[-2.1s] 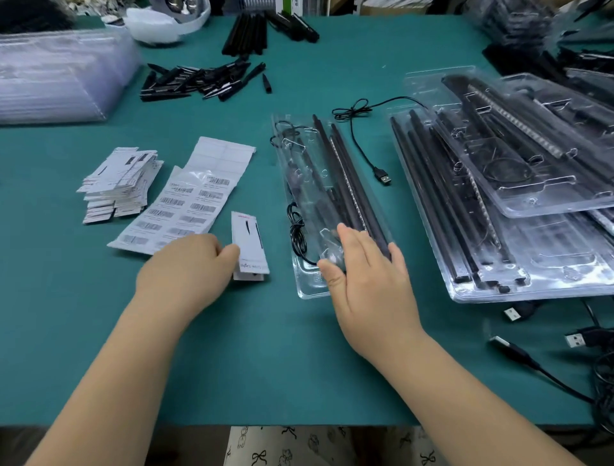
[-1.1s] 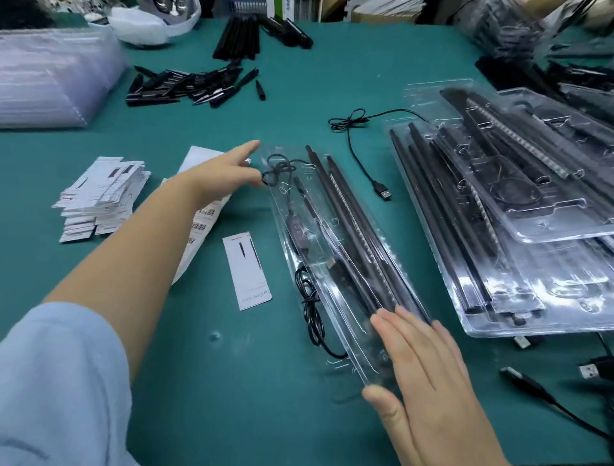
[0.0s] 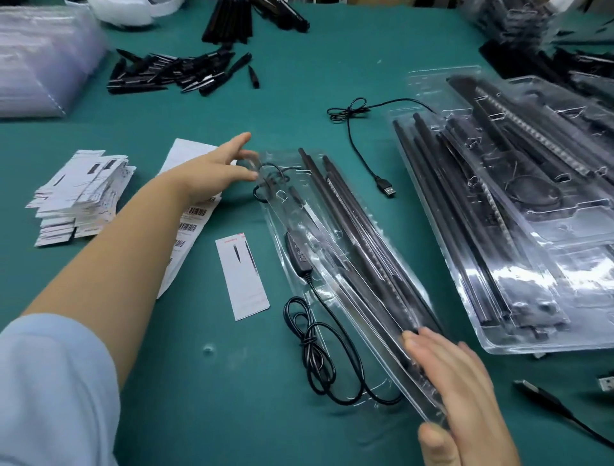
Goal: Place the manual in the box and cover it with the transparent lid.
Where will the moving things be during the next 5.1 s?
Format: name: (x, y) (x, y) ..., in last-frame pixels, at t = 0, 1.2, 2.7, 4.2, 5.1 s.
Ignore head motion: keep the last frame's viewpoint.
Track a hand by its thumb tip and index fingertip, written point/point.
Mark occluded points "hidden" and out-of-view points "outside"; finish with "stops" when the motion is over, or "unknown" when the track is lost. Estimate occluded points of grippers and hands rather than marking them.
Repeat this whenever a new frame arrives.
clear plastic lidded package with black light bars: (345, 269) (347, 246) (338, 246) stops
bundled black USB cable: (313, 346) (291, 378) (210, 339) (315, 247) (227, 268)
left hand: (255, 174)/(252, 137) (274, 369)/(281, 376) (125, 245)/(184, 271) (304, 211)/(305, 211) (192, 186)/(214, 221)
right hand: (426, 412)/(390, 335) (350, 337)/(352, 269) (258, 356)/(265, 272) (313, 232)/(292, 256) (284, 288)/(291, 298)

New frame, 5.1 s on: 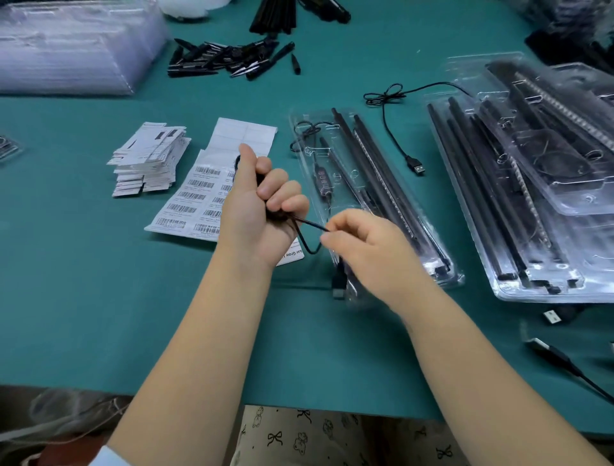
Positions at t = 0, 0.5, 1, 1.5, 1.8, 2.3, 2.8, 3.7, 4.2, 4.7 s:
bundled black USB cable: (273, 209) (317, 212) (283, 219) (313, 215) (290, 215) (293, 203) (282, 212) (356, 222) (361, 234) (320, 245)
left hand: (247, 144)/(264, 172) (356, 196)/(352, 202) (240, 148)/(268, 185) (314, 164)/(329, 193) (244, 152)/(275, 175) (296, 156)/(300, 179) (260, 160)/(290, 197) (366, 217)/(332, 170) (363, 233)/(339, 185) (301, 224)/(311, 187)
right hand: (318, 236)/(324, 243) (357, 205)/(358, 199) (322, 202)/(327, 227) (321, 221)/(315, 206) (300, 240)/(305, 234) (315, 230)/(317, 232) (341, 301)/(364, 215) (365, 264)/(377, 217) (345, 272)/(369, 220) (360, 273)/(372, 220)

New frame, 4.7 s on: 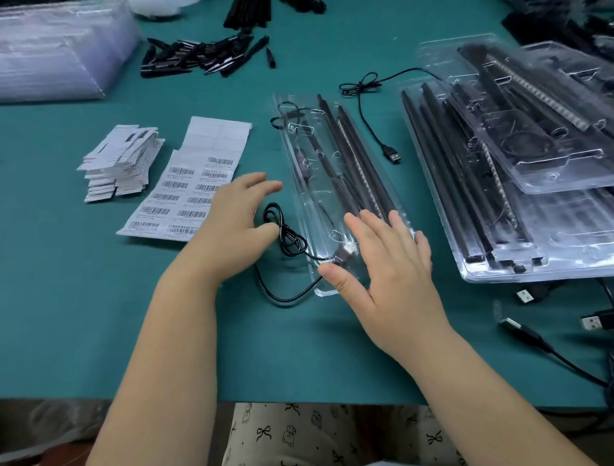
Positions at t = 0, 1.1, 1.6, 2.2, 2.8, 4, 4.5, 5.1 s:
clear plastic lidded package with black light bars: (341, 187) (342, 188) (347, 185) (347, 187) (348, 181) (351, 181) stops
bundled black USB cable: (289, 238) (321, 235) (322, 211) (321, 215) (316, 228) (324, 228) (331, 224) (327, 234)
left hand: (274, 219)/(284, 181) (328, 209)/(315, 216) (330, 218)/(322, 210) (288, 234)/(284, 205) (315, 205)/(311, 220) (330, 215)/(341, 180) (338, 209)/(336, 188) (336, 208)/(345, 191)
right hand: (326, 264)/(343, 210) (321, 263)/(349, 226) (318, 316)/(321, 253) (288, 273)/(320, 212) (311, 273)/(319, 228) (304, 265)/(326, 211) (333, 262)/(330, 248) (321, 279)/(328, 261)

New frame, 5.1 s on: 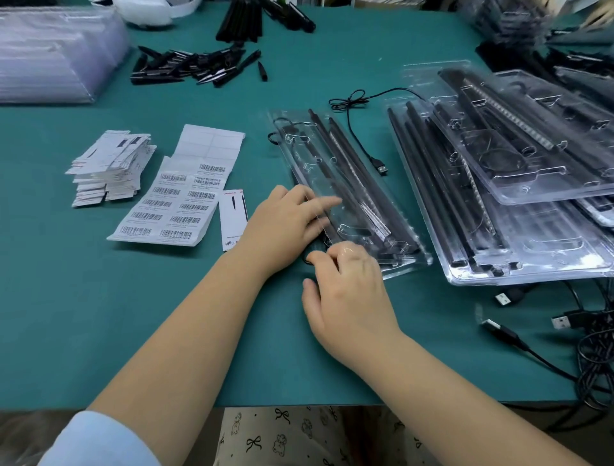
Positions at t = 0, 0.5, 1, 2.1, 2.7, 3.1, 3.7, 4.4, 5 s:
bundled black USB cable: (321, 240) (327, 229) (328, 228) (324, 226) (323, 222) (325, 216) (325, 217) (332, 215) hidden
small white folded manual: (233, 218) (233, 218) (233, 218) (233, 218) (233, 218) (233, 218) (260, 212) (321, 215) (339, 220)
left hand: (328, 216)/(336, 200) (322, 223)/(329, 198) (328, 240)/(342, 210) (302, 228)/(337, 193) (306, 256)/(304, 214) (314, 245)/(323, 220) (257, 234)/(249, 200) (291, 231)/(305, 222) (328, 226)/(340, 208)
right hand: (314, 284)/(320, 267) (309, 270)/(343, 217) (302, 283)/(334, 224) (299, 283)/(326, 222) (298, 281)/(327, 221) (300, 284)/(322, 220) (300, 283)/(325, 222) (299, 284)/(327, 221) (299, 284)/(329, 229)

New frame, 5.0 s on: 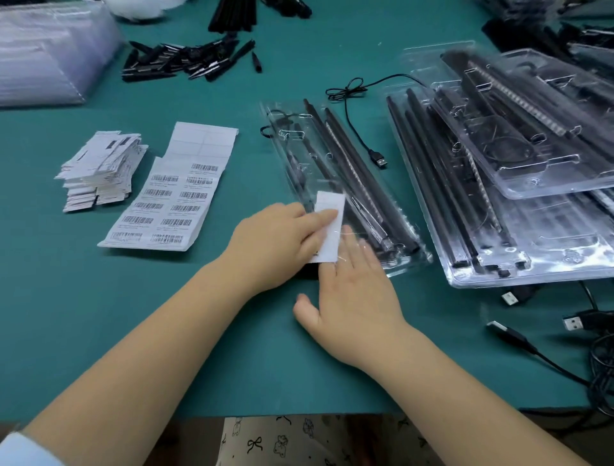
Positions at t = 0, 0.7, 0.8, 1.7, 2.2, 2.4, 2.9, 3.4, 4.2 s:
small white folded manual: (327, 226) (334, 229) (334, 230) (324, 222) (323, 222) (324, 221) (325, 217) (320, 216) (321, 213)
left hand: (324, 225)/(337, 205) (329, 226)/(322, 193) (331, 230)/(322, 192) (284, 220)/(284, 190) (288, 223)/(289, 217) (295, 209)/(288, 219) (308, 208)/(293, 173) (311, 208)/(281, 151) (324, 202)/(326, 177)
right hand: (295, 286)/(325, 228) (294, 285)/(327, 231) (298, 297)/(340, 233) (290, 313)/(331, 240) (290, 316)/(331, 242) (290, 314)/(331, 241) (288, 312)/(327, 245) (275, 280)/(314, 213) (272, 279)/(318, 212)

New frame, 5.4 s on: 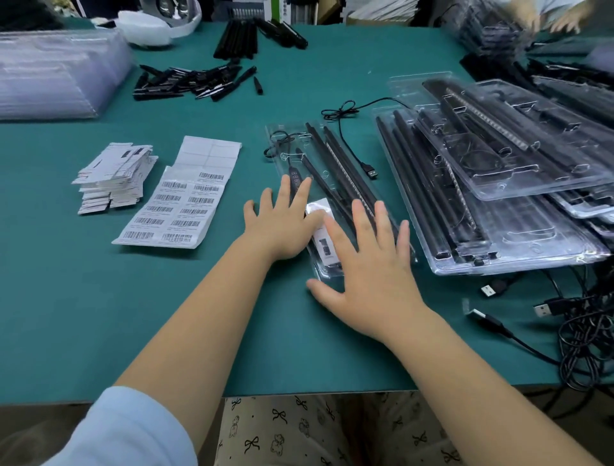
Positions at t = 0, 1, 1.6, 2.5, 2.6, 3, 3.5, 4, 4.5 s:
bundled black USB cable: (313, 245) (313, 245) (313, 245) (314, 232) (319, 229) stops
small white folded manual: (323, 232) (323, 230) (327, 233) (330, 227) (334, 228) (333, 228) (334, 223) (338, 223) (342, 223)
left hand: (318, 208)/(307, 176) (317, 215)/(286, 191) (341, 252)/(326, 199) (307, 224)/(302, 209) (311, 229)/(306, 211) (306, 219)/(297, 207) (314, 221)/(291, 190) (314, 249)/(319, 189) (318, 239)/(323, 196)
right hand: (306, 274)/(327, 208) (331, 254)/(335, 212) (343, 250)/(342, 237) (337, 266)/(341, 233) (342, 265)/(342, 230) (331, 276)/(344, 236) (346, 268)/(348, 238) (353, 269)/(361, 257) (329, 335)/(354, 261)

